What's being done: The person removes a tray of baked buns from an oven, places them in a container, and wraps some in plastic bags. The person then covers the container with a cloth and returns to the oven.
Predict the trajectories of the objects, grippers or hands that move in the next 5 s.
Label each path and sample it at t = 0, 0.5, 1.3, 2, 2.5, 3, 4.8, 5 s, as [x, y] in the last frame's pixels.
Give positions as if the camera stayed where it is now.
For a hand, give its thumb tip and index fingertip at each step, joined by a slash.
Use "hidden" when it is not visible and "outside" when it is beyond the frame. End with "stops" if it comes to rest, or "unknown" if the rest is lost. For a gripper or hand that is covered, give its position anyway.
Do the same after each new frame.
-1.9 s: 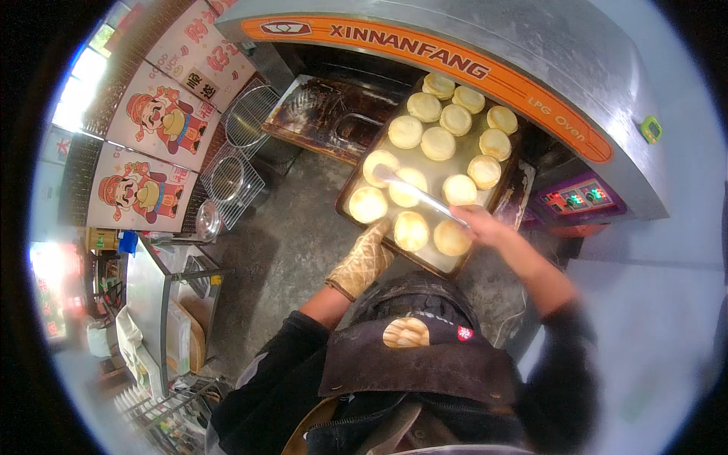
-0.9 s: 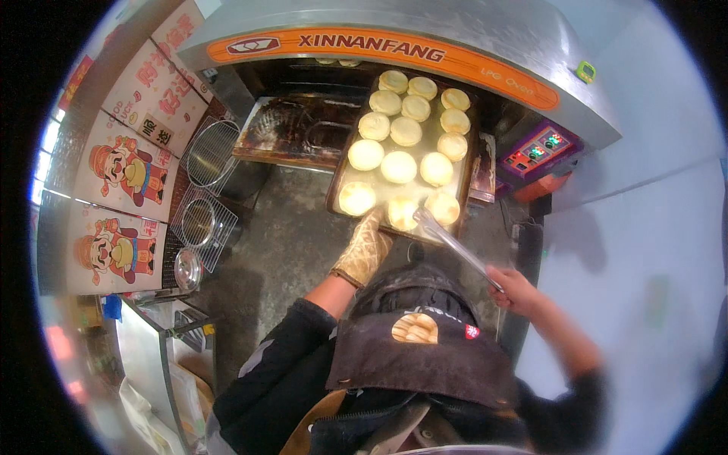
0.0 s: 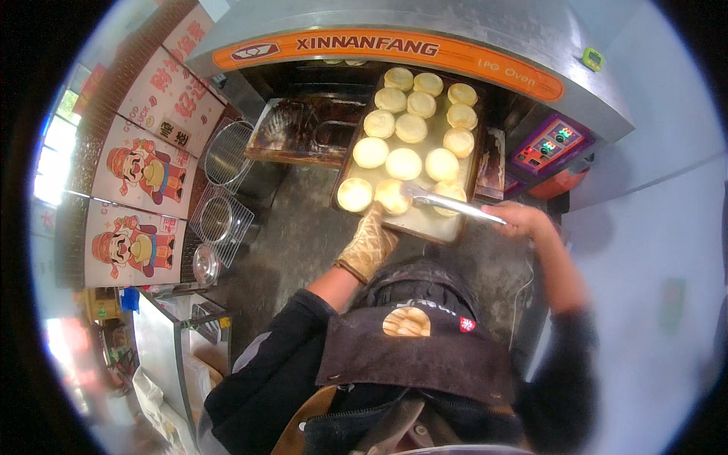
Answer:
baking tray of buns: [411, 150] [415, 148] [396, 157] [388, 157] [391, 151] [389, 149] [426, 120] [428, 126]
metal tongs: [455, 205] [431, 199] [437, 233] [396, 213] [400, 202] [433, 242] [466, 215] [473, 218]
tan patterned oven mitt: [367, 246] [370, 246] [356, 252] [347, 256] [350, 251] [343, 247] [370, 202] [375, 206]
round pale bun: [394, 197] [392, 193] [414, 179] stops
round pale bun: [355, 195] [355, 195] [355, 195] [356, 203] [369, 191] [379, 167] stops
round golden bun: [448, 198] [448, 198] [448, 198] [448, 198] [448, 198] [448, 198] [453, 164] [454, 167]
left hand: [384, 204]/[393, 201] [387, 201]/[393, 198] [374, 212]/[386, 210] [378, 229]/[389, 232] [381, 223]/[392, 228] [378, 232]/[383, 228] [407, 185]/[412, 195] [412, 185]/[414, 200]
right hand: [484, 208]/[485, 220] [467, 210]/[467, 211] [464, 269]/[472, 245] [430, 234]/[431, 229] [427, 225]/[428, 208] [452, 275]/[465, 251] [468, 261]/[484, 244] [470, 261]/[481, 253]

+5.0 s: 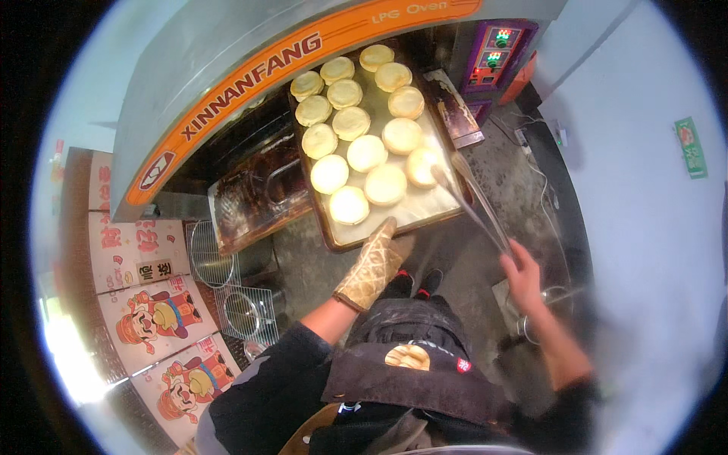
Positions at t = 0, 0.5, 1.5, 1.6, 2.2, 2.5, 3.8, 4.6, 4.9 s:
baking tray of buns: [370, 146] [362, 149] [363, 136] [367, 139] [367, 132] [363, 138] [352, 130] [363, 124] [369, 125]
metal tongs: [478, 208] [407, 68] [428, 76] [436, 79] [479, 218] [465, 216] [384, 88] [384, 86] [410, 60]
tan patterned oven mitt: [374, 267] [370, 274] [364, 257] [370, 261] [365, 255] [366, 258] [357, 240] [360, 223] [365, 227]
round golden bun: [425, 167] [415, 119] stops
round golden bun: [377, 58] [377, 58] [389, 61] [395, 62] [437, 187] [428, 192] [425, 153] stops
left hand: [396, 223]/[408, 232] [386, 227]/[401, 230] [386, 217]/[398, 222] [389, 215]/[403, 221] [388, 207]/[404, 212] [384, 212]/[397, 214] [375, 197]/[387, 194] [381, 179]/[398, 184] [387, 182]/[402, 186]
right hand: [501, 256]/[506, 239] [433, 78]/[447, 94] [445, 80]/[442, 91] [458, 87]/[452, 99] [514, 239]/[506, 255] [498, 233]/[492, 249] [410, 98]/[406, 113] [409, 89]/[409, 101] [422, 62]/[430, 73]

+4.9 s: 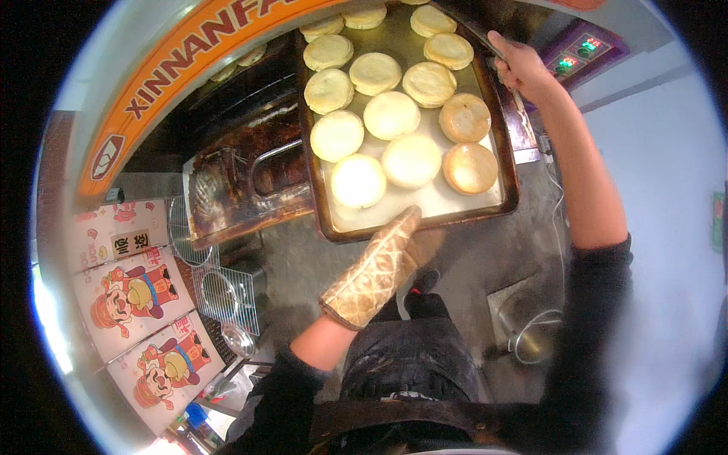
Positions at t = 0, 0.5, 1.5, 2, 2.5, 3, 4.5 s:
baking tray of buns: [397, 114] [393, 114] [391, 107] [390, 102] [390, 93] [389, 89] [381, 25]
metal tongs: [469, 27] [457, 33] [468, 27] [489, 40] [441, 105] [461, 120] [522, 94]
tan patterned oven mitt: [373, 273] [369, 275] [376, 272] [384, 266] [389, 265] [373, 256] [413, 113]
round pale bun: [391, 115] [391, 115] [391, 115] [391, 115] [391, 115] [391, 115] [426, 16]
round pale bun: [412, 160] [412, 160] [412, 160] [412, 160] [412, 160] [412, 160] [450, 47]
round pale bun: [358, 181] [358, 181] [358, 181] [358, 181] [358, 181] [358, 181] [407, 59]
round golden bun: [464, 118] [464, 118] [464, 118] [464, 118] [464, 118] [464, 118] [479, 26]
round golden bun: [470, 168] [470, 168] [470, 168] [470, 168] [470, 168] [470, 168] [474, 57]
left hand: [415, 213]/[432, 214] [412, 215]/[428, 215] [416, 211]/[429, 206] [426, 207]/[438, 201] [434, 196]/[449, 190] [419, 184]/[439, 171] [473, 99]/[460, 81]
right hand: [488, 35]/[494, 53] [482, 40]/[483, 54] [488, 31]/[501, 61] [506, 47]/[502, 67] [480, 137]/[482, 125] [515, 150]/[510, 140] [527, 136]/[534, 132]

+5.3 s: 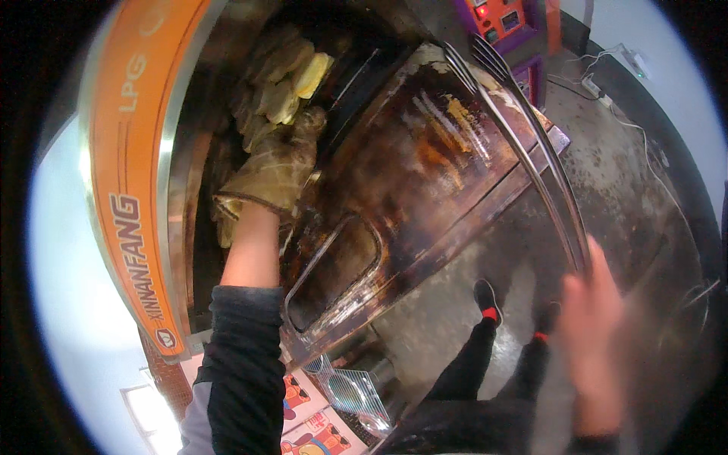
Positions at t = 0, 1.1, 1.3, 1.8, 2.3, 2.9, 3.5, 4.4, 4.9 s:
baking tray of buns: [282, 82] [267, 99] [286, 137] [286, 137] [286, 137] hidden hidden hidden hidden
metal tongs: [537, 154] [584, 323] [530, 340] [446, 389] [422, 355] [244, 335] [237, 417] outside outside
upper oven door: [398, 205] [398, 205] [398, 205] [381, 270] [380, 277] [319, 245] [309, 249] stops
tan patterned oven mitt: [273, 168] [261, 212] [273, 370] [344, 411] [328, 408] [226, 398] outside outside outside
left hand: [317, 124]/[296, 112] [293, 149]/[279, 124] [294, 353]/[286, 306] [349, 387]/[328, 373] [328, 399]/[320, 388] [216, 384]/[211, 374] outside/[243, 414] outside outside
right hand: [563, 273]/[588, 236] [562, 430]/[574, 396] [497, 435]/[510, 402] [447, 353]/[442, 353] [424, 331]/[415, 316] [246, 326]/[241, 319] [309, 406]/[296, 396] unknown

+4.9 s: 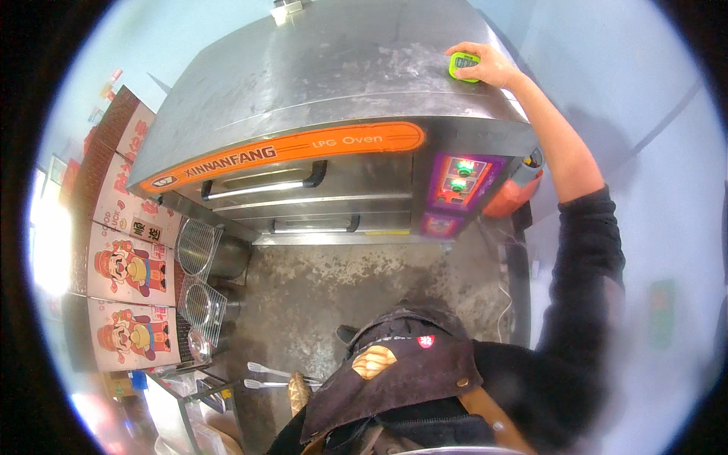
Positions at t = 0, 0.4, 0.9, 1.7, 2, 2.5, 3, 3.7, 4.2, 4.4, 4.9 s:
metal tongs: [279, 378] [287, 382] [287, 383] [296, 375] [292, 361] [280, 395] outside outside outside outside [242, 428]
tan patterned oven mitt: [298, 394] [309, 393] [309, 395] [308, 388] [308, 385] [312, 422] outside outside outside outside outside
left hand: [311, 377]/[303, 373] [318, 379]/[311, 376] [320, 380]/[315, 377] [323, 379]/[319, 377] [321, 371]/[317, 370] [319, 402]/[318, 401] [318, 452]/[321, 453] outside outside outside outside
right hand: [459, 75]/[450, 55] [461, 79]/[451, 57] [472, 84]/[461, 60] [499, 211]/[500, 213] [465, 355]/[468, 352] [457, 299]/[460, 296] [344, 322]/[348, 325] [271, 361]/[272, 361] [254, 453]/[257, 449] outside/[252, 452] [254, 419]/[255, 418]

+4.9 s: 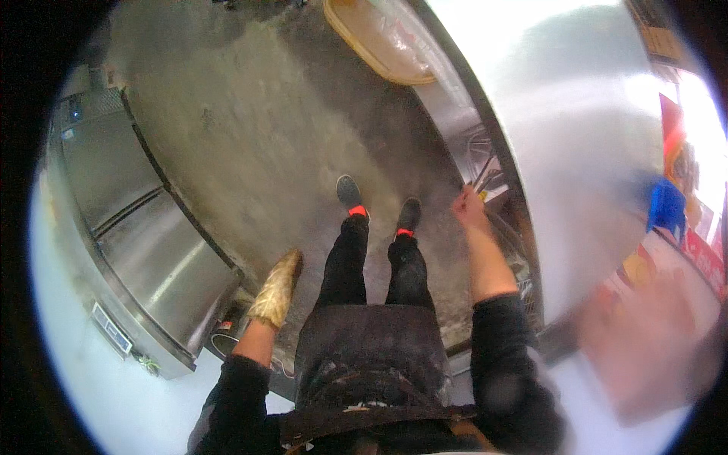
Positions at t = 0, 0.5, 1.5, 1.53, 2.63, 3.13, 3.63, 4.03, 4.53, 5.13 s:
tan patterned oven mitt: [276, 290] [258, 379] [202, 93] [206, 80] hidden outside hidden hidden hidden hidden
grey heavy gloves: hidden hidden outside outside [145, 12] [310, 110] [421, 176] [385, 337] [439, 409] [400, 386]
left hand: [302, 258]/[302, 252] [257, 359]/[271, 350] [215, 208]/[219, 200] [211, 202]/[215, 195] [136, 166]/[138, 162] [119, 102]/[117, 111] [162, 95]/[162, 101] [211, 1]/[210, 6] [263, 119]/[270, 117] [155, 160]/[166, 148]
right hand: [466, 181]/[464, 189] [388, 333]/[389, 325] [210, 79]/[220, 85] [215, 63]/[223, 70] [138, 15]/[161, 13] [306, 129]/[307, 142] [423, 223]/[416, 227] [400, 353]/[402, 334] [401, 413]/[400, 400] [352, 352]/[341, 329]

